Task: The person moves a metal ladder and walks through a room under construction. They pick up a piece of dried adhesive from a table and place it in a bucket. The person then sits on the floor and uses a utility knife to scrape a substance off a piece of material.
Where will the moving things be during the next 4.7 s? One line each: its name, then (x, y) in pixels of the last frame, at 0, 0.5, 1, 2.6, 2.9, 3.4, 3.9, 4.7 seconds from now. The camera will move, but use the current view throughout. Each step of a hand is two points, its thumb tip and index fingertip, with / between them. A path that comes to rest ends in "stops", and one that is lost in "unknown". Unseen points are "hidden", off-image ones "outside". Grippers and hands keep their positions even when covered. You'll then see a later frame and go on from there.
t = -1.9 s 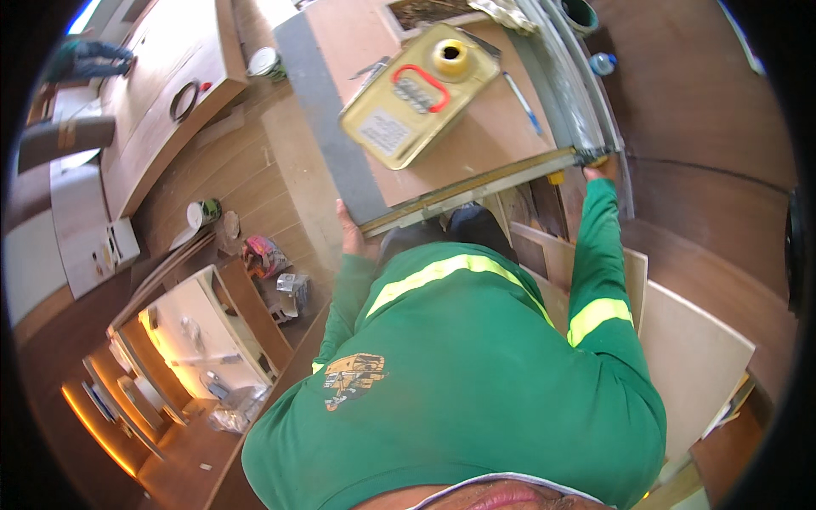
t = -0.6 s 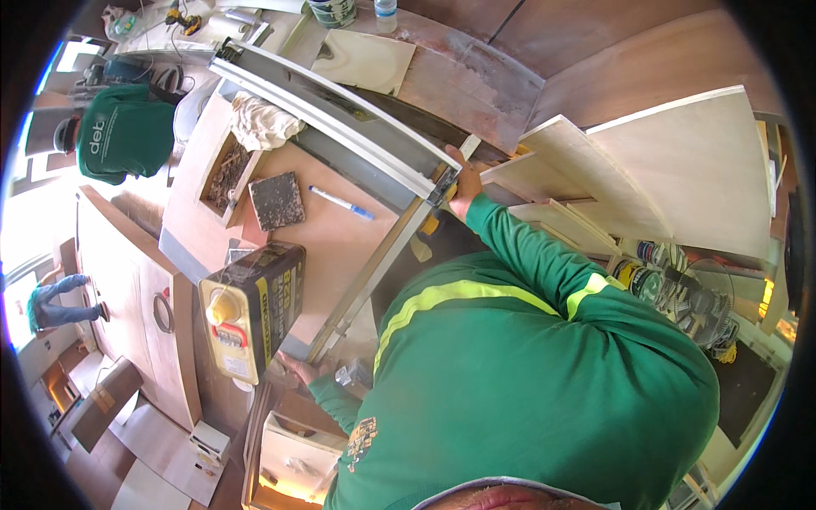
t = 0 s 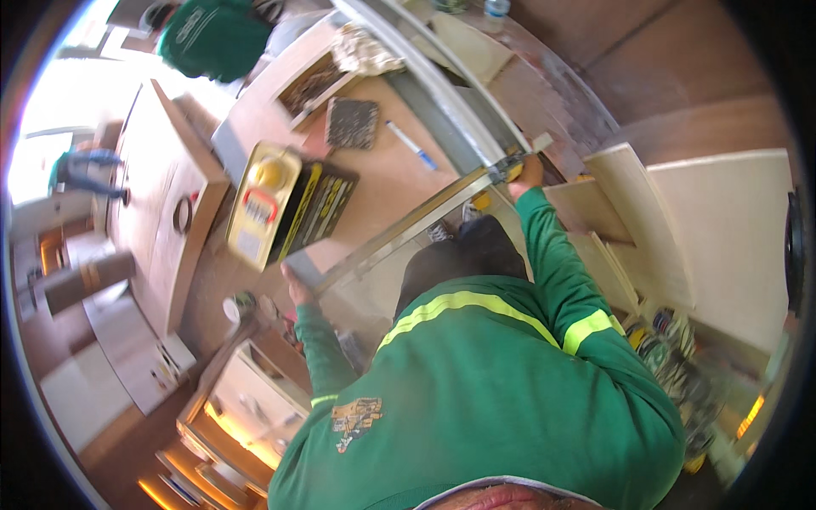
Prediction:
table saw with plywood top: (370, 147) (361, 133) (372, 112) (366, 131) (350, 129) (373, 121) (376, 126) (363, 138)
left hand: (282, 269)/(287, 262) (287, 261)/(296, 262) (296, 250)/(310, 244) (230, 126)/(246, 125) (207, 127)/(190, 122) (230, 88)/(237, 89) (241, 93)/(245, 83) (226, 121)/(238, 126)
right hand: (522, 145)/(515, 139) (538, 131)/(524, 130) (510, 160)/(518, 161) (427, 216)/(430, 215) (408, 203)/(409, 197) (417, 214)/(417, 204) (425, 214)/(427, 210) (427, 207)/(431, 210)

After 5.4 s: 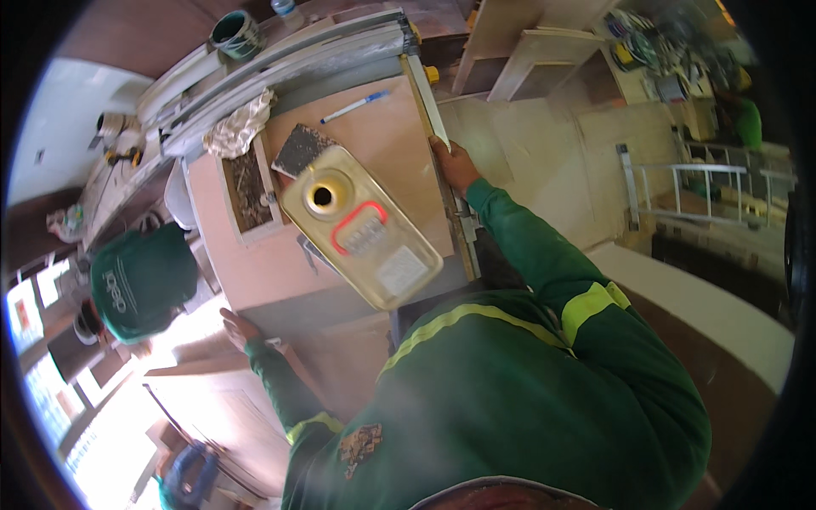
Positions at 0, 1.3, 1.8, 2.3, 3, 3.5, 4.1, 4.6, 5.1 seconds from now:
table saw with plywood top: (325, 185) (400, 283) stops
pink and white tool sack: hidden (451, 363) (451, 363) (455, 352) (459, 343) (463, 340) (456, 343) (451, 342) (450, 346)
left hand: (224, 308)/(229, 313) (460, 326)/(464, 322) (466, 345)/(471, 350) (451, 351)/(460, 353) (463, 326)/(461, 326) (470, 336)/(479, 349) (472, 327)/(475, 331) (454, 319)/(459, 324) (444, 307)/(442, 315)
right hand: (434, 137)/(433, 142) (484, 258)/(474, 243) (490, 245)/(470, 229) (481, 244)/(464, 238) unknown

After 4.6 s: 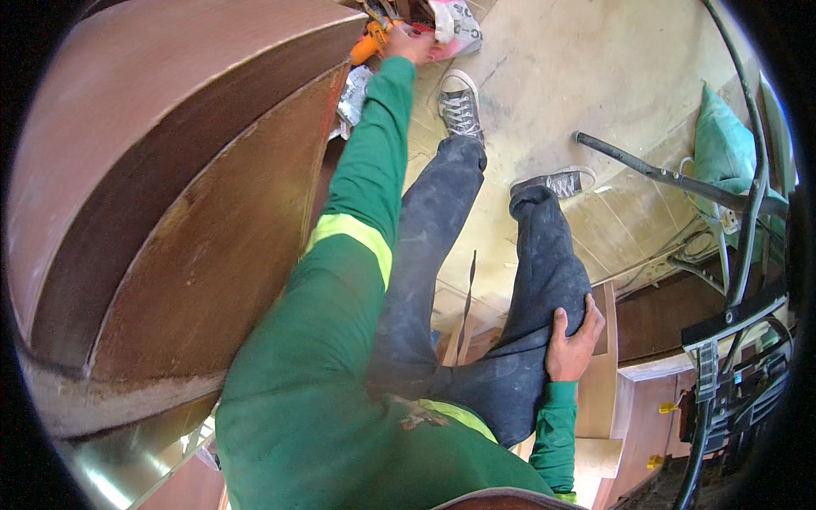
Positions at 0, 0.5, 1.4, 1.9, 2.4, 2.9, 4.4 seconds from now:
pink and white tool sack: (433, 28) (455, 40) (455, 40) (455, 40) (455, 40) (455, 40) hidden
wood-handled chisel: hidden hidden hidden hidden (394, 35) (348, 84) (565, 433)
left hand: (433, 32)/(409, 27) (482, 42)/(469, 24) outside (427, 25)/(421, 3) (389, 41)/(373, 39) (341, 76)/(332, 90) (582, 437)/(604, 421)

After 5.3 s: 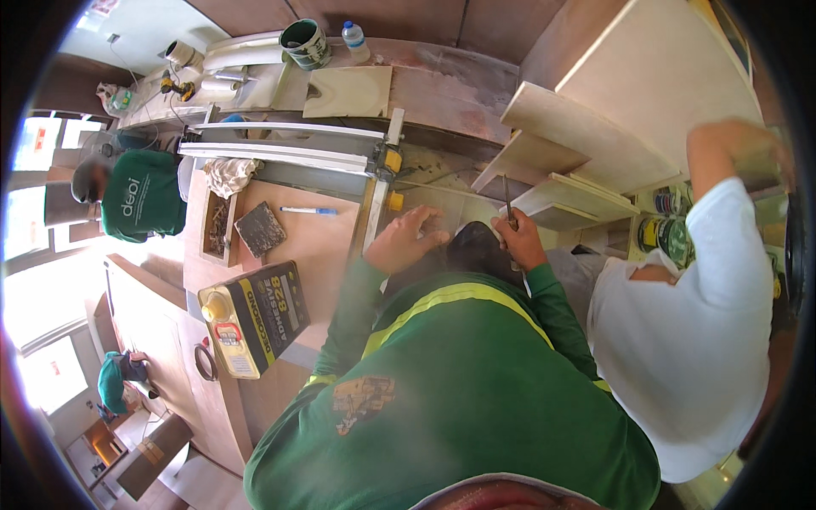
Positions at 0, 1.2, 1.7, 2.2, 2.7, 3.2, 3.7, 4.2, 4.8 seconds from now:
wood-handled chisel: (510, 210) (678, 102) (692, 189) (709, 233) (660, 179) (648, 157) (579, 227) (523, 236) (490, 224)
left hand: (446, 235)/(438, 213) (411, 111)/(401, 91) (397, 127)/(385, 107) (382, 137)/(376, 109) (389, 106)/(377, 111) (419, 48)/(426, 44) outside unknown
right hand: (495, 221)/(503, 226) (688, 78)/(681, 85) (699, 172)/(693, 174) (706, 214)/(702, 218) (659, 162)/(654, 164) (654, 146)/(649, 148) (592, 218)/(583, 223) (536, 227)/(526, 229) (488, 208)/(480, 220)

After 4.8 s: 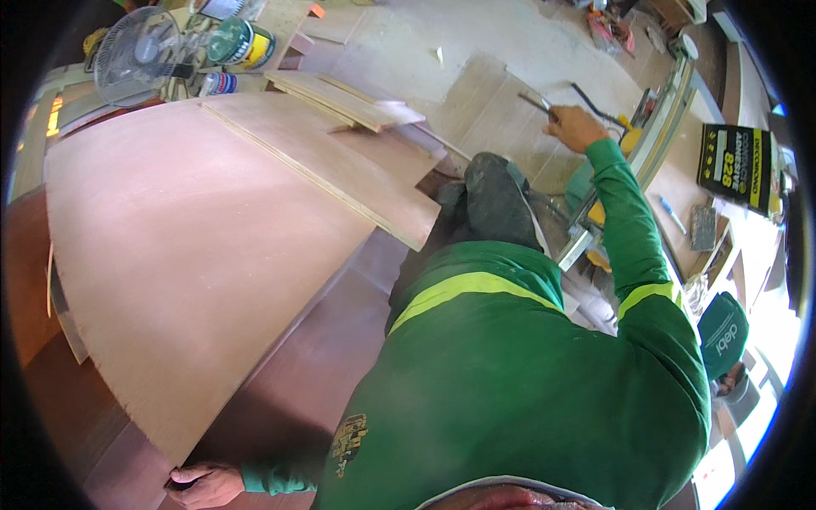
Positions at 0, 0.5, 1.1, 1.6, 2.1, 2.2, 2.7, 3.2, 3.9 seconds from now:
wood-handled chisel: (548, 111) (540, 122) (581, 140) (567, 138) (538, 157) (531, 165) (430, 268) (424, 225) (436, 232)
left hand: (169, 471)/(162, 485) (214, 442)/(201, 475) (242, 387)/(223, 427) (270, 353)/(248, 397) (332, 299)/(314, 307) (376, 262)/(356, 265) (410, 275)/(390, 276) stops
right hand: (547, 130)/(555, 121) (549, 133)/(555, 121) (599, 153)/(600, 142) (585, 154)/(589, 141) (555, 155)/(554, 130) (563, 160)/(556, 143) (448, 253)/(437, 246) (433, 222)/(429, 213) (440, 228)/(435, 221)

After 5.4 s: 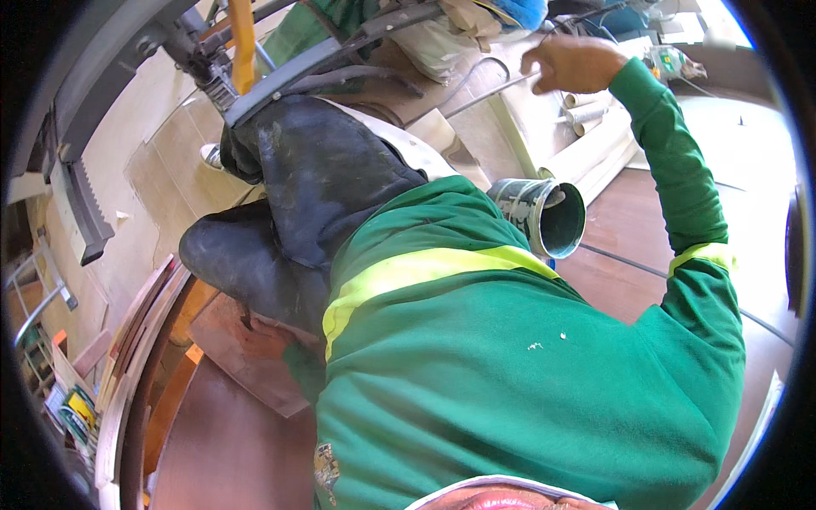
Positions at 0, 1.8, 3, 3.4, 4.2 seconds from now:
clear plastic bottle: hidden (506, 249) (353, 234) (242, 414) (267, 386)
blue bottle cap: hidden (526, 231) hidden (198, 365) (238, 382)
right hand: (539, 93)/(530, 73) (532, 246)/(531, 222) (495, 245)/(464, 234) (221, 403)/(201, 402) (220, 368)/(207, 350)

